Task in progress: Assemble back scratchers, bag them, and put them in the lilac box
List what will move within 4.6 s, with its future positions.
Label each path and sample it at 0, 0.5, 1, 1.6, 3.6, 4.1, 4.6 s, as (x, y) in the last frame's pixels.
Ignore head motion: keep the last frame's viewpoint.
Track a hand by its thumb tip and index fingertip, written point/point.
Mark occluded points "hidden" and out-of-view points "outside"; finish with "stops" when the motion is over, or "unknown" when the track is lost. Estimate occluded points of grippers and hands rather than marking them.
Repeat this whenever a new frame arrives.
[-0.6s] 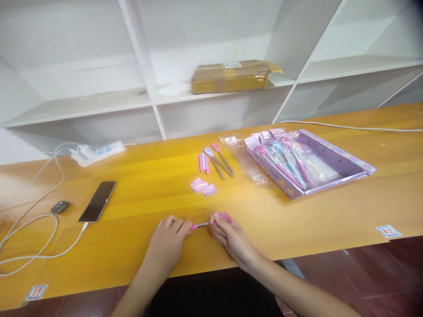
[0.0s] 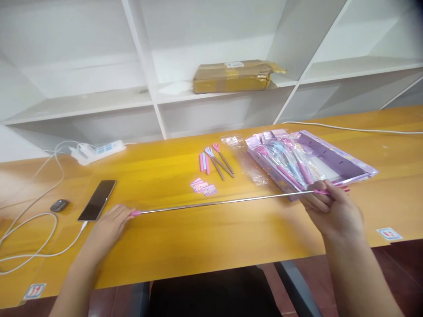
pink telescopic back scratcher with grip: (223, 203) (215, 201) (213, 213) (194, 229) (218, 207) (213, 204) (190, 210)
left hand: (132, 217)/(134, 216) (129, 215)/(132, 212) (144, 229)/(151, 223) (185, 234)/(189, 230) (131, 219)/(128, 220) (134, 219)/(130, 223) (156, 220)/(156, 218)
right hand: (318, 181)/(325, 192) (304, 181)/(306, 185) (286, 191)/(280, 196) (213, 226)/(211, 227) (315, 195)/(317, 211) (308, 185)/(301, 191) unknown

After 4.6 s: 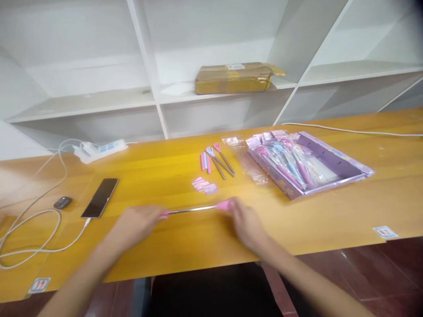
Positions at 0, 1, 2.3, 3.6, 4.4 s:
pink telescopic back scratcher with grip: (192, 210) (189, 197) (193, 196) (209, 188) (202, 193)
clear plastic bag: (245, 160) (241, 159) (205, 180) (154, 166) (168, 175)
left hand: (159, 218)/(158, 217) (184, 200)/(186, 200) (196, 209)/(201, 207) (172, 181)/(172, 185) (178, 187)/(179, 187)

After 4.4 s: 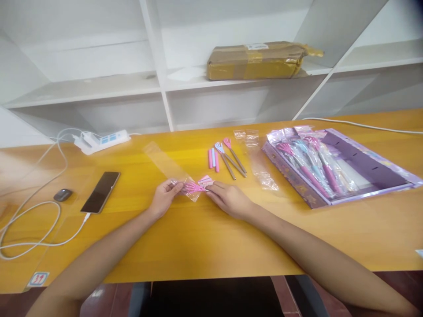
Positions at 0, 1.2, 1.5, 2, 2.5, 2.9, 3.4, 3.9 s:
pink telescopic back scratcher with grip: (208, 191) (200, 195) (200, 194) (196, 196) (187, 194) (186, 190) (189, 187) (189, 189)
clear plastic bag: (172, 171) (178, 175) (178, 179) (182, 185) (167, 172) (172, 171) (184, 188) (187, 189)
left hand: (182, 184)/(183, 184) (184, 186)/(184, 186) (188, 190)/(188, 192) (185, 191)/(186, 193) (172, 175)/(171, 180) (178, 179)/(178, 183) (195, 202)/(190, 207) (197, 204)/(196, 210)
right hand: (208, 193)/(204, 192) (203, 199)/(212, 206) (203, 199)/(211, 205) (201, 202)/(210, 208) (206, 221)/(209, 219) (204, 220)/(209, 216) (203, 214)/(204, 210) (202, 212)/(203, 210)

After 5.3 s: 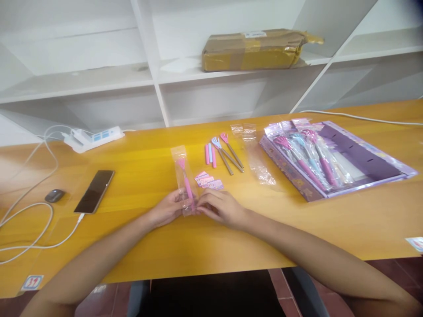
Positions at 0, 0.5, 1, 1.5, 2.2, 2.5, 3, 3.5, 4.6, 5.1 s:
pink telescopic back scratcher with grip: (187, 184) (188, 183) (189, 185) (189, 186) (199, 203) (202, 226) (205, 259) (205, 261) stops
clear plastic bag: (185, 181) (186, 177) (186, 177) (185, 179) (197, 193) (202, 219) (203, 249) stops
lilac paper label: (216, 185) (216, 185) (216, 185) (216, 185) (216, 185) (216, 185) (216, 185) (215, 185) (212, 180) (204, 186)
left hand: (194, 201)/(195, 200) (196, 211)/(197, 200) (196, 209)/(198, 204) (197, 209)/(199, 202) (199, 229)/(204, 223) (198, 224)/(204, 223) (193, 201)/(191, 194) (196, 210)/(196, 199) (191, 197)/(194, 199) (188, 195)/(199, 192)
right hand: (198, 210)/(198, 207) (197, 207)/(198, 206) (196, 207)/(202, 201) (196, 207)/(204, 215) (200, 202)/(205, 207) (197, 213)/(205, 220) (204, 207)/(209, 214) (222, 187)/(224, 180) (214, 184)/(214, 179) (210, 189)/(210, 187)

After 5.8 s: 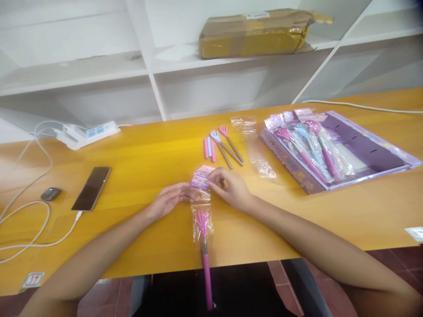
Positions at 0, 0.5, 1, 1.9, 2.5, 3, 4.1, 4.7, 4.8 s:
lilac paper label: (200, 183) (200, 186) (200, 192) (201, 198) (201, 199) (200, 200) (194, 203) (192, 205) (191, 204)
left hand: (182, 190)/(195, 186) (181, 189)/(194, 185) (182, 189)/(197, 185) (182, 191)/(197, 185) (184, 194)/(193, 188) (186, 193)/(196, 191) (194, 206)/(194, 199) (190, 208)/(189, 198) (190, 207)/(189, 197)
right hand: (207, 183)/(208, 181) (208, 185)/(204, 182) (209, 187)/(202, 186) (204, 190)/(202, 176) (204, 193)/(201, 186) (205, 206)/(200, 202) (208, 205)/(202, 211) (201, 242)/(199, 237) (200, 244)/(198, 239)

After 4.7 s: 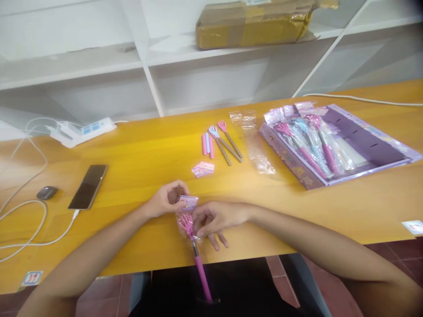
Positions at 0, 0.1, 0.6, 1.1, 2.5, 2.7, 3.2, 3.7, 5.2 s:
pink telescopic back scratcher with grip: (198, 256) (198, 257) (211, 228) (294, 121) (310, 142) stops
clear plastic bag: (196, 250) (197, 251) (211, 227) (290, 118) (306, 138) stops
lilac paper label: (188, 203) (188, 202) (188, 178) (276, 100) (279, 107) stops
pink-claw metal scratcher without grip: (230, 139) (230, 139) (230, 139) (230, 139) (228, 139) (228, 139) (234, 139) (226, 134) (211, 152)
left hand: (188, 205)/(187, 195) (187, 204)/(186, 194) (177, 194)/(187, 188) (180, 198)/(189, 193) (184, 202)/(190, 201) stops
right hand: (198, 240)/(196, 234) (197, 242)/(196, 236) (209, 225)/(205, 217) (292, 123)/(298, 123) (230, 149)/(227, 143) (228, 149)/(229, 148) (238, 146)/(236, 140) (233, 146)/(232, 143) (221, 158)/(223, 150)

